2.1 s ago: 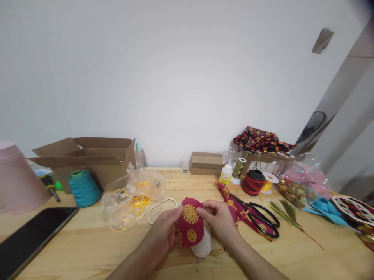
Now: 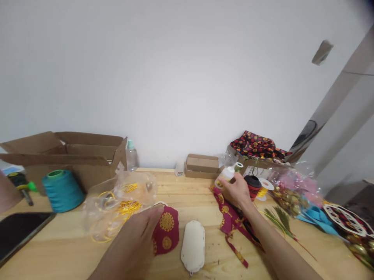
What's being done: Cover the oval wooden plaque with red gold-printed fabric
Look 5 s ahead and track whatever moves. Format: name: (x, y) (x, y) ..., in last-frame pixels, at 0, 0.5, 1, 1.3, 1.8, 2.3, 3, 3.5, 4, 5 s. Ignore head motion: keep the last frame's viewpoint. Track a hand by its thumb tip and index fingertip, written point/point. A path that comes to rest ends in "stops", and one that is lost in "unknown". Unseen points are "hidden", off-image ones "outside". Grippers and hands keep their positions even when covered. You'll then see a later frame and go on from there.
glue bottle with yellow label: (226, 177) (201, 223) (212, 195) (223, 192) (231, 190) (226, 193) (219, 194) (218, 197) (217, 198) (215, 199)
right hand: (221, 177)/(225, 175) (200, 240)/(191, 212) (218, 197)/(215, 183) (228, 188)/(224, 186) (237, 182)/(229, 183) (226, 191)/(224, 187) (208, 197)/(213, 192) (207, 199)/(213, 195) (207, 202)/(212, 197) (206, 205)/(211, 197)

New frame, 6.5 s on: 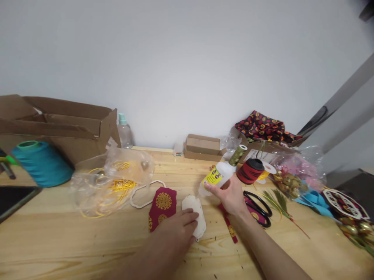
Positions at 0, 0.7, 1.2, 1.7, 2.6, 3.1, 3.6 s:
glue bottle with yellow label: (216, 178) (216, 179) (215, 180) (208, 179) (215, 177) stops
left hand: (193, 234)/(201, 227) (194, 234)/(202, 230) (196, 234)/(204, 230) (197, 234)/(205, 235) (196, 233)/(205, 229) (195, 234)/(203, 229) (194, 234)/(201, 228)
right hand: (206, 183)/(211, 176) (206, 185)/(211, 177) (202, 185)/(207, 178) (198, 185)/(204, 180) (202, 183)/(208, 177) (204, 182)/(209, 176) (206, 181)/(211, 175)

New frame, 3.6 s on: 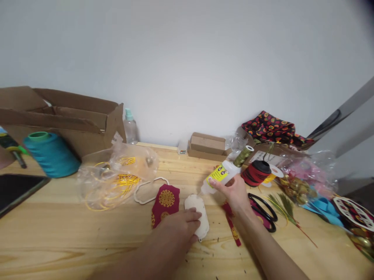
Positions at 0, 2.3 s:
glue bottle with yellow label: (220, 177) (211, 181)
right hand: (212, 180)/(216, 175) (199, 188)/(206, 182)

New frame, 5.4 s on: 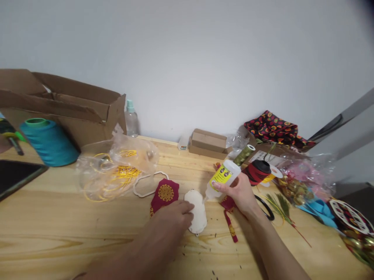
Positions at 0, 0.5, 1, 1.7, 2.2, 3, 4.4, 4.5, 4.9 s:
glue bottle with yellow label: (223, 179) (223, 178) (224, 178) (222, 179) (224, 183) (206, 184) (208, 182) (209, 178) (208, 178)
right hand: (212, 183)/(216, 177) (215, 183)/(218, 174) (215, 182)/(219, 174) (214, 186)/(217, 178) (215, 197)/(217, 186) (193, 200)/(197, 188) (197, 198)/(200, 186) (197, 192)/(201, 181) (196, 190)/(200, 179)

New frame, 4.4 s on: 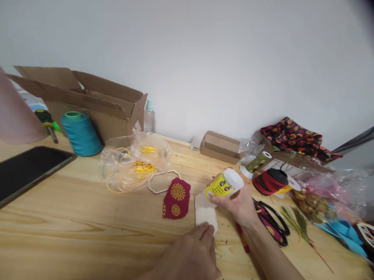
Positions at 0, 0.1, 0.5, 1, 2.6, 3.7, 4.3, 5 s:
glue bottle with yellow label: (223, 185) (224, 182) (223, 181) (222, 182) (251, 176) (245, 192) (243, 188) (245, 187)
right hand: (211, 200)/(214, 188) (212, 194)/(215, 184) (211, 192)/(215, 181) (210, 193)/(213, 183) (239, 178)/(242, 173) (233, 197)/(235, 189) (233, 194)/(236, 184) (237, 193)/(238, 186)

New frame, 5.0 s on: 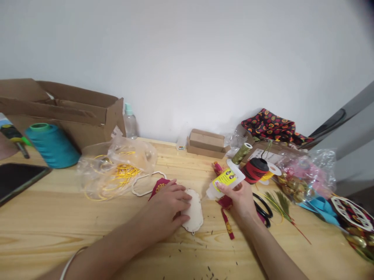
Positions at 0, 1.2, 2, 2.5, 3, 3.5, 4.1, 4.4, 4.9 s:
glue bottle with yellow label: (226, 180) (226, 199) (214, 204) (212, 205) (211, 203) (211, 203) (211, 206) (216, 205) (227, 198)
left hand: (189, 217)/(194, 215) (188, 209)/(195, 212) (187, 208)/(195, 214) (188, 206)/(194, 215) (188, 205)/(194, 212) (187, 206)/(196, 210) (188, 206)/(196, 210) (188, 206)/(195, 210) (186, 214)/(191, 211)
right hand: (218, 186)/(220, 179) (217, 215)/(216, 198) (205, 229)/(205, 202) (200, 228)/(200, 199) (200, 223)/(201, 197) (202, 226)/(202, 199) (202, 228)/(201, 201) (206, 228)/(203, 201) (221, 210)/(221, 197)

